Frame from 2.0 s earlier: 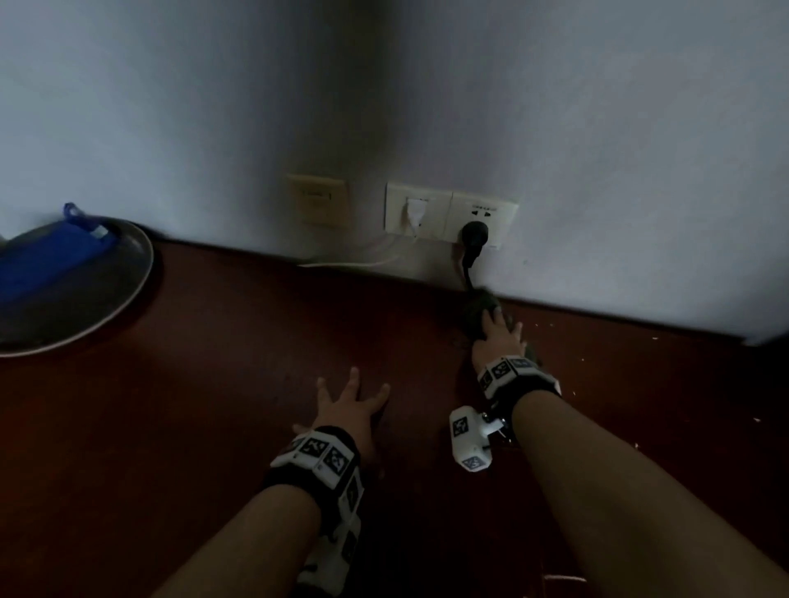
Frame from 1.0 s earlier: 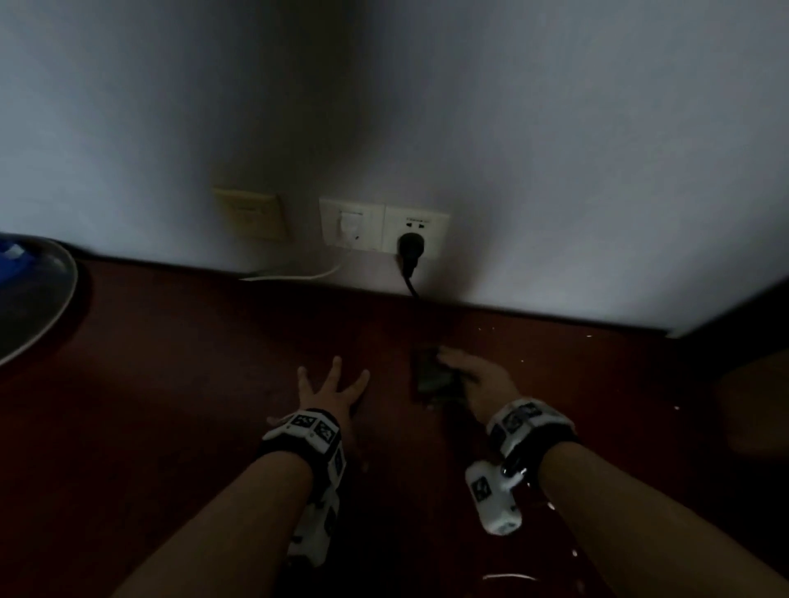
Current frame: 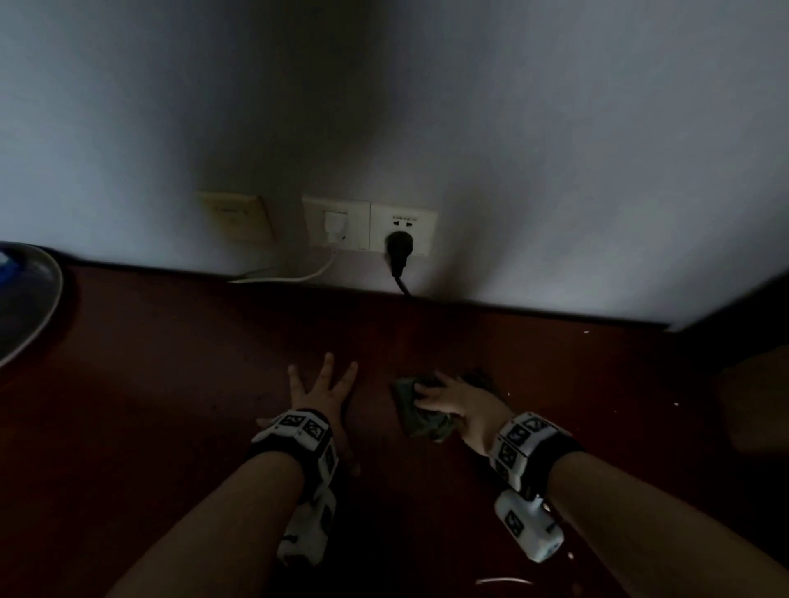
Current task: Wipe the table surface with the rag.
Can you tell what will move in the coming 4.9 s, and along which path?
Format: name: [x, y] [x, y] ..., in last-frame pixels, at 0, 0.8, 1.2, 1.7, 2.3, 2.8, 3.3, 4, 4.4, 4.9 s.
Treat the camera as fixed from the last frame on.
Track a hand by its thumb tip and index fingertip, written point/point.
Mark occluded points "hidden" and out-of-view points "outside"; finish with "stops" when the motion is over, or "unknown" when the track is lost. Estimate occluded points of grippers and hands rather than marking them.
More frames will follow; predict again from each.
dark green rag: [429, 408] [448, 395] [422, 486] [490, 398] [390, 553] [448, 409] [337, 541] [420, 438] outside outside
left hand: [357, 477]/[357, 363] [355, 478]/[357, 364] [345, 496]/[349, 406] [328, 533]/[344, 428] [319, 560]/[325, 471] outside/[276, 486] outside/[265, 489] outside/[252, 511] outside/[223, 537] outside
right hand: [450, 419]/[416, 396] [407, 411]/[416, 368] [457, 498]/[401, 473] [455, 429]/[476, 381] [416, 568]/[364, 546] [433, 432]/[440, 390] [360, 559]/[310, 534] [395, 460]/[404, 415] outside/[261, 590] outside

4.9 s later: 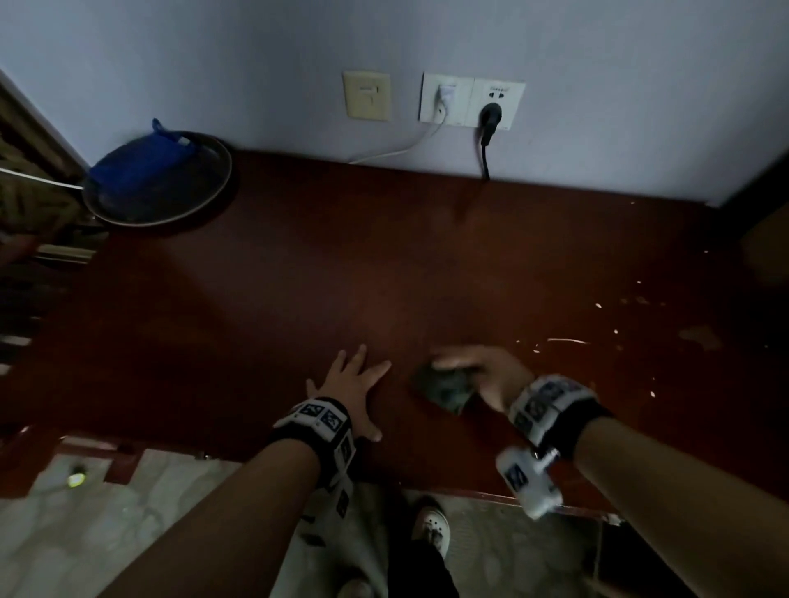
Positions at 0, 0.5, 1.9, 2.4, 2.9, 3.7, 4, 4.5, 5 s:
dark green rag: [446, 386] [436, 373] [545, 281] [530, 372] [550, 344] [606, 402] [528, 407] [553, 424] [493, 417]
left hand: [377, 439]/[388, 363] [375, 437]/[377, 353] [470, 359]/[468, 302] [459, 380]/[464, 322] [451, 394]/[456, 350] [438, 431]/[449, 382] [421, 427]/[439, 383] [406, 436]/[428, 390] [408, 431]/[428, 386]
right hand: [467, 376]/[439, 361] [422, 395]/[406, 359] [526, 300]/[522, 270] [563, 372]/[524, 357] [543, 362]/[534, 329] [590, 441]/[604, 403] [515, 437]/[516, 400] [590, 442]/[561, 412] [496, 440]/[483, 401]

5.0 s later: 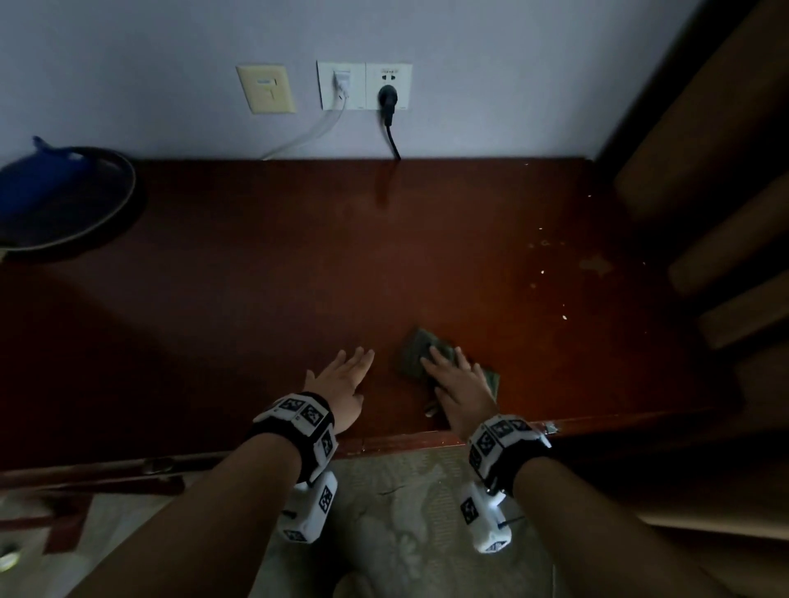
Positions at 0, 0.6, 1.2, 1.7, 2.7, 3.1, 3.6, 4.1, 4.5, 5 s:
dark green rag: [434, 361] [447, 387] [398, 426] [439, 301] [474, 183] [491, 176] [507, 172] [583, 166] [533, 166] [538, 179]
left hand: [359, 392]/[371, 349] [370, 397]/[376, 355] [359, 353]/[372, 313] [400, 333]/[401, 304] [451, 238]/[437, 198] [455, 232]/[448, 201] [449, 235]/[444, 201] [458, 245]/[460, 199] [456, 240]/[457, 192] [458, 236]/[445, 203]
right hand: [440, 381]/[423, 350] [476, 392]/[440, 368] [431, 435]/[391, 418] [462, 308]/[431, 291] [483, 200]/[467, 177] [485, 192]/[469, 174] [525, 172]/[509, 163] [573, 180]/[574, 163] [519, 176]/[521, 160] [551, 173]/[536, 163]

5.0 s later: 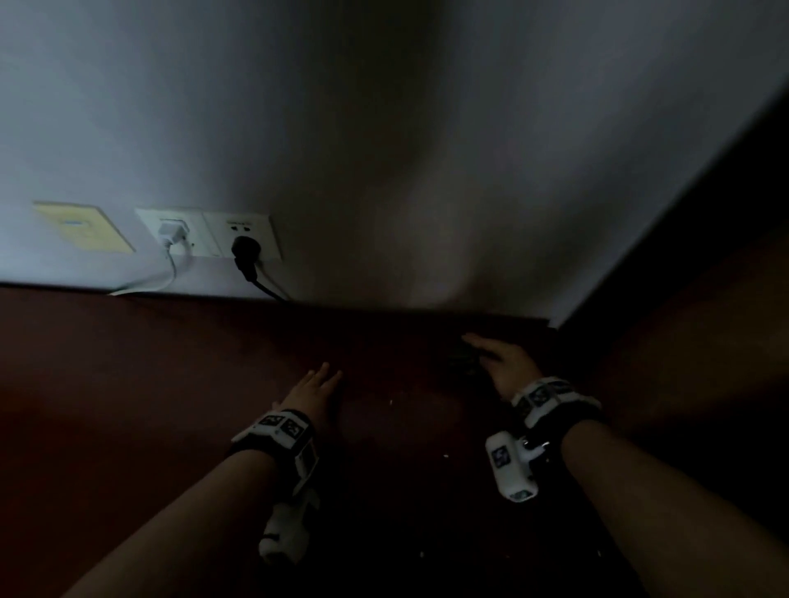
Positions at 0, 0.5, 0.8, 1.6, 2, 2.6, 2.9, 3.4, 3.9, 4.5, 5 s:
dark green rag: [462, 365] [492, 339] [412, 353] [479, 355] [375, 386] [416, 431] [536, 383] [451, 438] [444, 483] [536, 482] [372, 514]
left hand: [339, 434]/[340, 372] [331, 442]/[309, 371] [328, 439]/[314, 371] [301, 456]/[316, 388] [301, 457]/[302, 383] [303, 491]/[312, 411] [305, 491]/[314, 410] [311, 504]/[313, 409] [316, 523]/[315, 432] [325, 540]/[317, 441] [297, 570]/[305, 476]
right hand: [481, 360]/[465, 339] [456, 356]/[486, 330] [379, 375]/[375, 343] [447, 368]/[466, 337] [362, 406]/[346, 376] [442, 416]/[420, 398] [520, 389]/[527, 366] [415, 452]/[422, 412] [467, 479]/[443, 456] [488, 489]/[530, 457] [385, 536]/[359, 489]

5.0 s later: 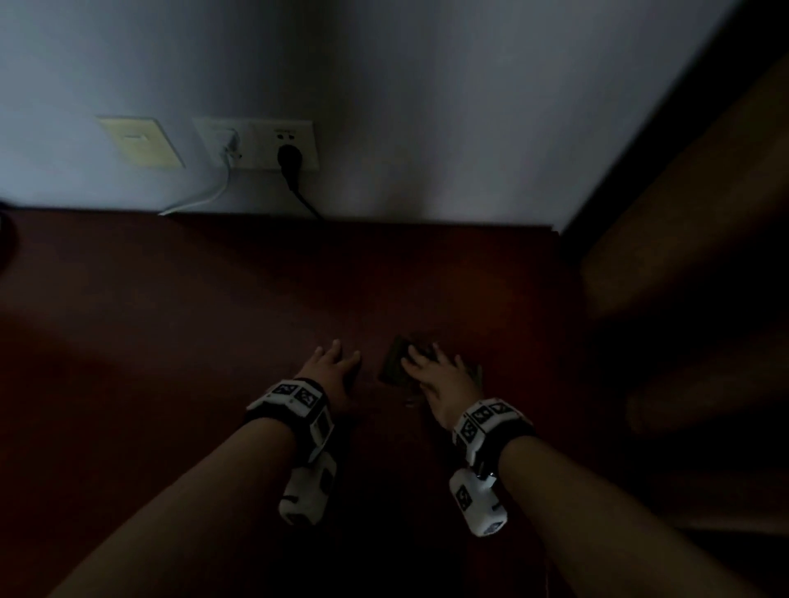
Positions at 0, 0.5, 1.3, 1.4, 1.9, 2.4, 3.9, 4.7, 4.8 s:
dark green rag: [417, 366] [503, 352] [384, 451] [386, 462] [570, 410] [544, 422] [543, 513] [568, 530] [521, 506]
left hand: [361, 409]/[356, 350] [342, 431]/[353, 368] [336, 451]/[332, 397] [345, 455]/[341, 402] [374, 467]/[382, 417] [365, 461]/[384, 416] [353, 509]/[372, 457] [341, 505]/[361, 456] [328, 508]/[345, 452]
right hand: [428, 379]/[404, 351] [523, 353]/[511, 330] [398, 459]/[360, 444] [405, 465]/[372, 454] [582, 419]/[570, 391] [505, 426]/[540, 402] [572, 540]/[550, 498] [519, 528]/[570, 507] [472, 510]/[520, 483]

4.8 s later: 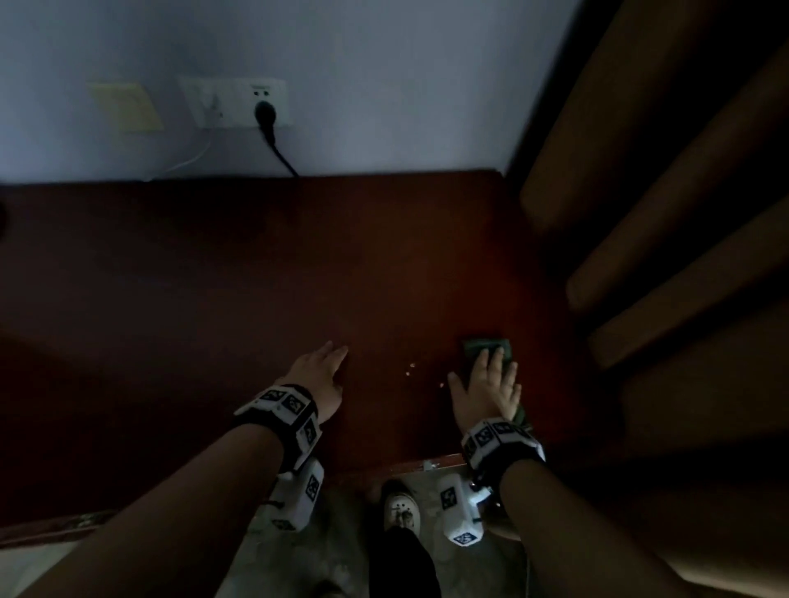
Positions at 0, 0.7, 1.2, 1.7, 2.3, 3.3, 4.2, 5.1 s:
dark green rag: [489, 363] [420, 367] [363, 367] [327, 466] [352, 388] [265, 377] [162, 374] outside
left hand: [335, 385]/[343, 346] [294, 435]/[295, 384] [269, 422]/[282, 374] [254, 456]/[276, 399] [252, 476]/[264, 414] [81, 492]/[93, 437] outside outside
right hand: [452, 371]/[487, 349] [447, 375]/[425, 349] [357, 384]/[352, 352] [339, 484]/[307, 465] [327, 416]/[344, 373] [218, 399]/[267, 367] [151, 398]/[169, 360] [16, 549]/outside

